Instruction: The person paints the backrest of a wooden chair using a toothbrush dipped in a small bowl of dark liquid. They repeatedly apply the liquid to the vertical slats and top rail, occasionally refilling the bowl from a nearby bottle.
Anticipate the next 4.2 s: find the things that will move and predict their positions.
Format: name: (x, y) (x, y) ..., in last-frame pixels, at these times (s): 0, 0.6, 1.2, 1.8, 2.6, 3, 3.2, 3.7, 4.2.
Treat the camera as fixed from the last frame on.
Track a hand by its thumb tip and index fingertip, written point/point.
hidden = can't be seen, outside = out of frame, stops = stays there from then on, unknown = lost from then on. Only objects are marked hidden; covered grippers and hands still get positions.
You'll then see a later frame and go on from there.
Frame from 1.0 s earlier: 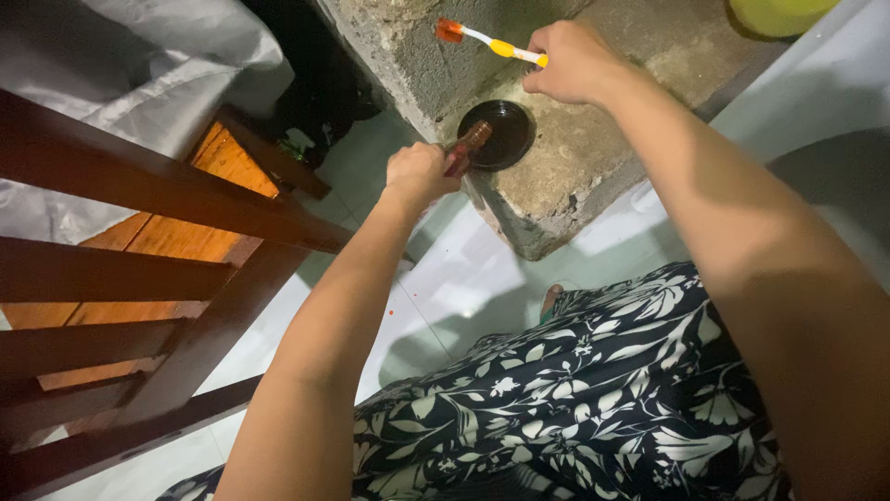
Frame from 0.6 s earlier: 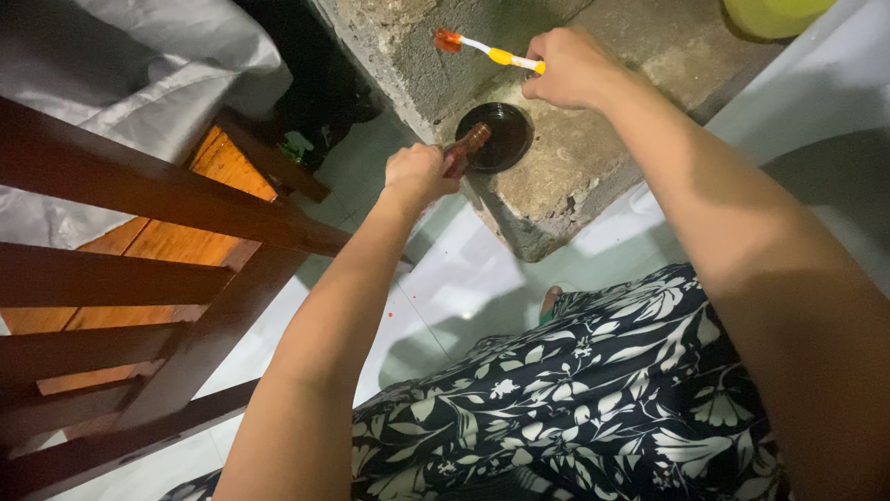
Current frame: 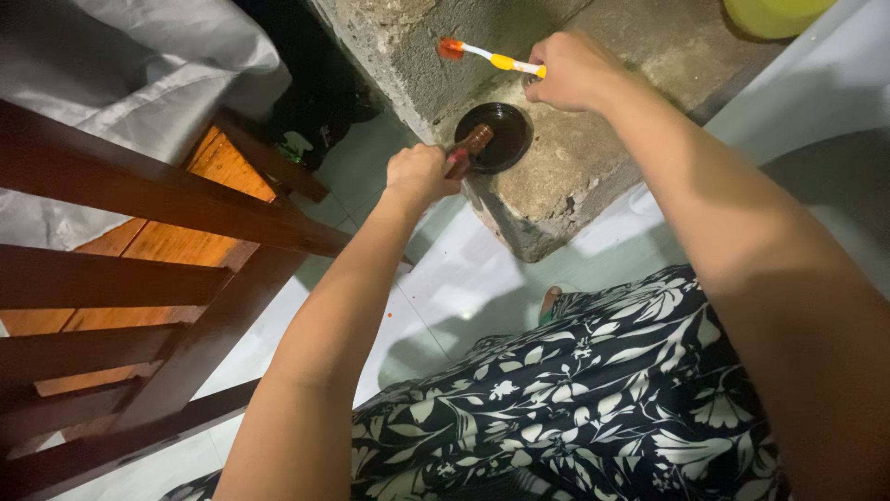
white and yellow toothbrush: (494, 58) (494, 57) (457, 28) (454, 47) (463, 28) (473, 10) (479, 0) outside (540, 31)
glass bottle with red label: (462, 156) (462, 147) (445, 121) (450, 127) (458, 125) (460, 123) (472, 117) (542, 83) (572, 93)
small metal bottle cap: hidden hidden (476, 57) (474, 77) (477, 53) (479, 39) hidden hidden hidden
left hand: (454, 190)/(439, 175) (458, 183)/(439, 164) (453, 155)/(428, 119) (455, 163)/(434, 128) (472, 155)/(442, 132) (479, 148)/(450, 103) (488, 139)/(458, 103) (562, 114)/(516, 80) (593, 129)/(531, 84)
right hand: (530, 98)/(537, 74) (531, 96)/(535, 79) (481, 74)/(485, 50) (482, 95)/(476, 73) (479, 59)/(513, 63) (492, 59)/(500, 50) (495, 39)/(517, 36) (548, 12)/(575, 3) (579, 51)/(600, 32)

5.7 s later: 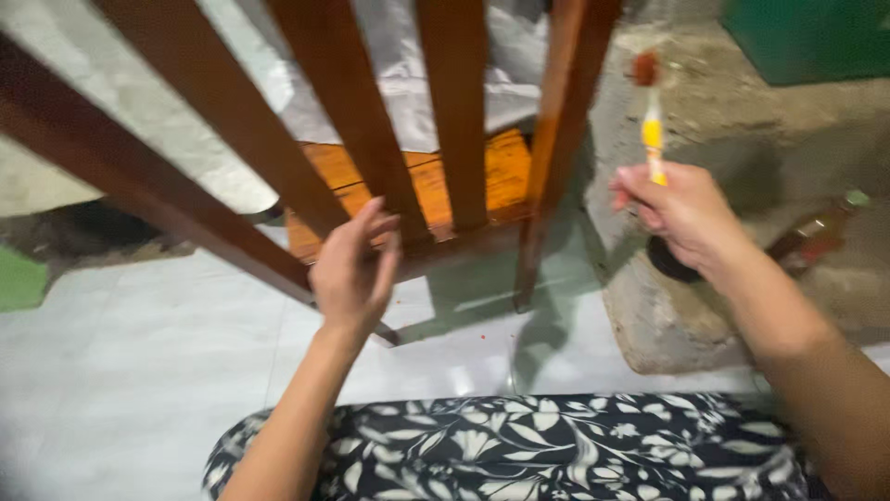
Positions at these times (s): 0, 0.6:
left hand: (393, 235)/(377, 200) (421, 257)/(415, 223)

